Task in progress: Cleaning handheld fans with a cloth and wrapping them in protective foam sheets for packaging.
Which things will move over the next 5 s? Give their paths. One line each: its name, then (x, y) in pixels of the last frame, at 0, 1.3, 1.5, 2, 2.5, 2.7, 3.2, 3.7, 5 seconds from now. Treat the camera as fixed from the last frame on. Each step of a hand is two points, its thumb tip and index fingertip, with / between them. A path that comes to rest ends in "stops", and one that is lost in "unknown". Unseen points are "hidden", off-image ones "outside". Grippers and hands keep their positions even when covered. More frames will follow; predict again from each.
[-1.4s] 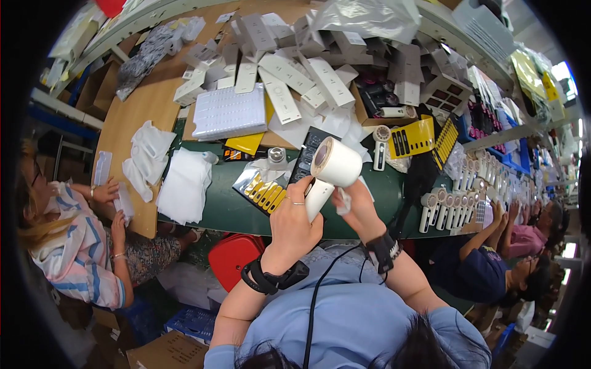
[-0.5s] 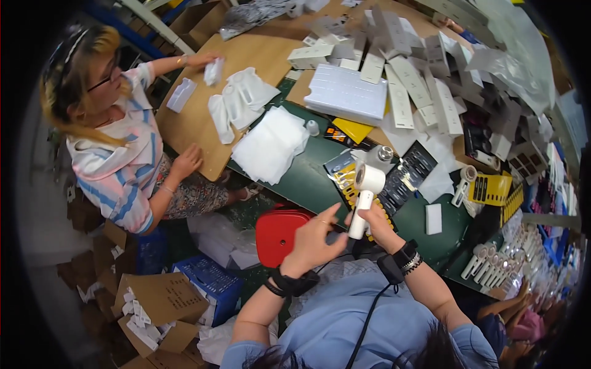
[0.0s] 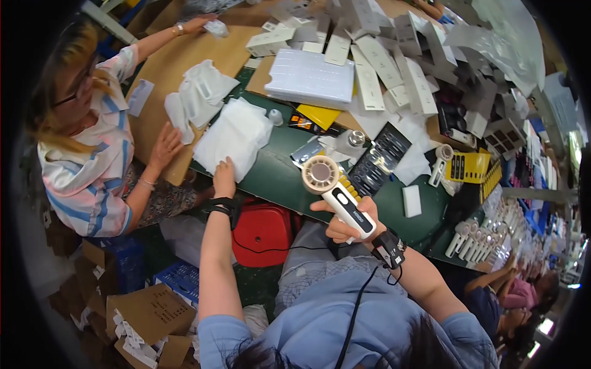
white handheld fan: (338, 196) (305, 191) (307, 189) (310, 178) (320, 170) (316, 175) (322, 198) (321, 190) (316, 184)
white foam sleeve: (234, 138) (249, 145) (251, 143) (259, 148) (281, 161) (289, 162) (284, 166) (288, 174) (308, 162)
left hand: (228, 171)/(227, 160) (286, 171)/(283, 169) (289, 170)/(286, 170) (300, 177)/(302, 175) (278, 172)/(276, 172) (292, 178)/(281, 173) (287, 173)/(285, 171) (296, 181)/(293, 186) (307, 193)/(310, 181)
right hand: (361, 206)/(312, 207) (313, 209)/(308, 202) (317, 206)/(311, 200) (314, 193)/(305, 184) (324, 184)/(311, 175) (320, 190)/(308, 181) (334, 214)/(324, 206) (334, 209)/(329, 191) (321, 191)/(314, 194)

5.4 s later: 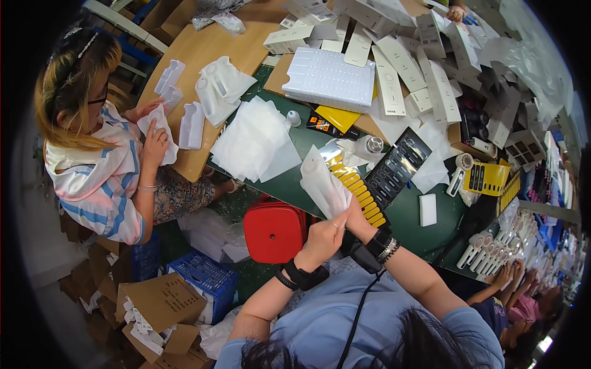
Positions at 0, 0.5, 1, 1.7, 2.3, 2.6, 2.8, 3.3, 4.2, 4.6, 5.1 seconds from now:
white handheld fan: (327, 190) (305, 181) (288, 186) (188, 243) (231, 200) (132, 228) hidden hidden (261, 166) (285, 177) (293, 178)
white foam sleeve: (325, 184) (304, 179) (289, 187) (161, 229) (215, 191) (128, 229) (165, 250) (223, 253) (246, 180) (275, 204) (287, 201)
white cleaning cloth: hidden hidden hidden (368, 220) (366, 218) hidden hidden hidden (378, 222) (377, 205) (375, 207)
left hand: (339, 224)/(346, 212) (308, 182)/(316, 173) (297, 189)/(296, 178) (223, 226)/(211, 217) (234, 206)/(233, 189) (152, 217)/(146, 208) (148, 222)/(138, 213) (155, 222)/(136, 215) (271, 179)/(271, 159) (293, 199)/(292, 171) (298, 200)/(296, 174)
right hand: (329, 199)/(327, 186) (325, 208)/(324, 190) (341, 221)/(336, 214) (361, 217)/(354, 214) (359, 214)/(352, 210) (359, 220)/(351, 215) (364, 223)/(356, 219) (364, 223)/(358, 218) (370, 220)/(363, 216) (365, 198)/(356, 195) (361, 201)/(352, 197)

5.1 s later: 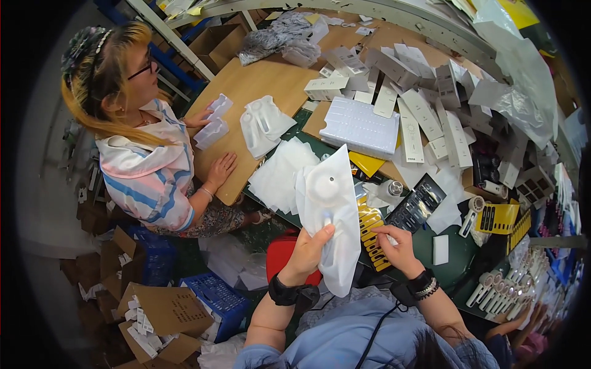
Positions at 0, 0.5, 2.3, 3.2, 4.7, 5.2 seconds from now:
white handheld fan: (327, 208) (326, 202) (254, 132) hidden hidden hidden
white foam sleeve: (330, 217) (324, 205) (258, 130) (313, 135) hidden hidden
white handheld fan: (471, 214) (471, 214) (471, 214) (476, 215) (352, 224) (365, 219)
white cleaning cloth: (392, 241) (390, 240) (421, 261) hidden (392, 185) (410, 201)
left hand: (330, 227)/(329, 206) (330, 218)/(332, 201) (236, 145)/(244, 149) (401, 241)/(405, 228) (334, 214)/(361, 217) (352, 207)/(376, 205)
right hand: (381, 235)/(374, 231) (378, 235)/(371, 232) (414, 256)/(409, 252) (461, 228)/(473, 224) (396, 190)/(394, 185) (411, 203)/(410, 195)

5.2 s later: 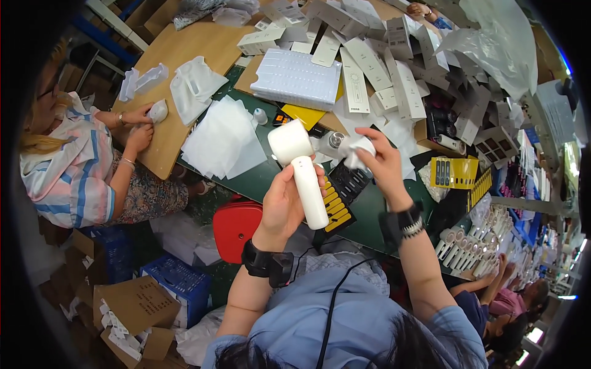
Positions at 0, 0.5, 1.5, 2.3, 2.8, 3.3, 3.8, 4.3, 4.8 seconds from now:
white handheld fan: (301, 171) (324, 173) (329, 173) (337, 188) (340, 192) (339, 192) (330, 187) (330, 185) (320, 186)
white cleaning cloth: (357, 151) (320, 231) (324, 215) (356, 198) (335, 235) (368, 208) (325, 261) (342, 247) (329, 244)
left hand: (286, 159)/(315, 156) (305, 167)/(333, 166) (306, 169)/(337, 173) (315, 176)/(353, 184) (322, 183)/(346, 184) (316, 178)/(352, 190) (309, 171)/(347, 184) (309, 173)/(347, 179) (300, 172)/(331, 179)
right hand: (359, 154)/(356, 145) (325, 219)/(330, 210) (333, 223)/(334, 218) (360, 212)/(363, 202) (342, 239)/(341, 231) (371, 210)/(370, 202) (339, 261)/(332, 258) (339, 243)/(342, 234) (328, 241)/(333, 235)

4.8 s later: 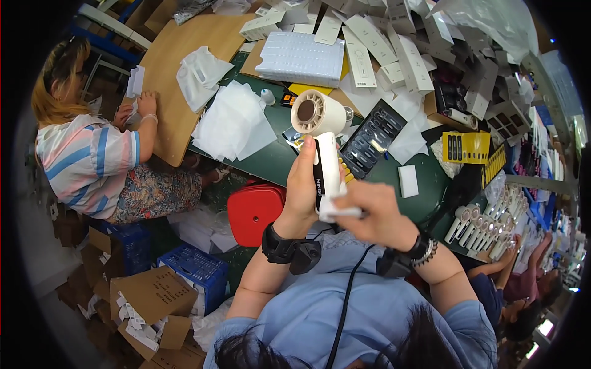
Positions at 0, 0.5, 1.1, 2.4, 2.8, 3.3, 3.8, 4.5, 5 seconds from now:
white handheld fan: (324, 149) (333, 144) (346, 143) (304, 127) (325, 130) (324, 136) (335, 134) (316, 122) (338, 136)
white cleaning cloth: (336, 208) (397, 165) hidden (384, 155) (375, 162) (374, 174) (399, 135) (373, 190) (411, 156)
white rectangular sponge: (408, 181) (408, 181) (408, 174) (348, 160) (341, 167) (341, 178) (367, 136) (346, 199) (386, 128)
left hand: (302, 135)/(335, 143) (311, 129)/(350, 141) (324, 128)/(361, 139) (284, 116)/(319, 121) (308, 116)/(337, 130) (305, 118)/(337, 129) (314, 117)/(353, 133) (284, 108)/(334, 114) (309, 108)/(362, 111)
right hand: (335, 206)/(340, 199) (412, 166)/(409, 160) (409, 180)/(419, 174) (372, 181)/(348, 158) (362, 191)/(334, 178) (366, 194)/(340, 182) (380, 164)/(363, 134) (368, 204)/(342, 184) (387, 164)/(373, 125)

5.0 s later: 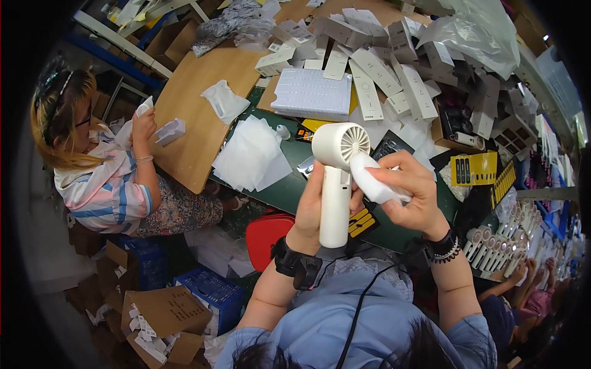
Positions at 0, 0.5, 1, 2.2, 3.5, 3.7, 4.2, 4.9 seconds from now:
white handheld fan: (338, 180) (321, 168) (338, 179) (349, 210) (360, 194) (358, 192) (377, 195) (383, 200)
white cleaning cloth: (403, 196) (384, 220) (397, 192) hidden hidden (425, 181) (398, 175) (405, 163)
white rectangular sponge: (372, 179) (355, 236) (368, 202) (377, 170) (409, 182) (409, 183) hidden hidden
left hand: (312, 155)/(359, 156) (299, 152)/(338, 151) (313, 160)/(351, 161) (341, 194)/(362, 215) (363, 215)/(354, 186) (360, 218)/(349, 190) (373, 222)/(362, 189) (372, 229)/(365, 193)
right hand: (382, 204)/(368, 170) (367, 245)/(346, 225) (370, 232)/(352, 213) (373, 174)/(365, 156) (408, 186)/(414, 173) (421, 182)/(427, 171) (388, 187)/(385, 165) (410, 173)/(392, 164)

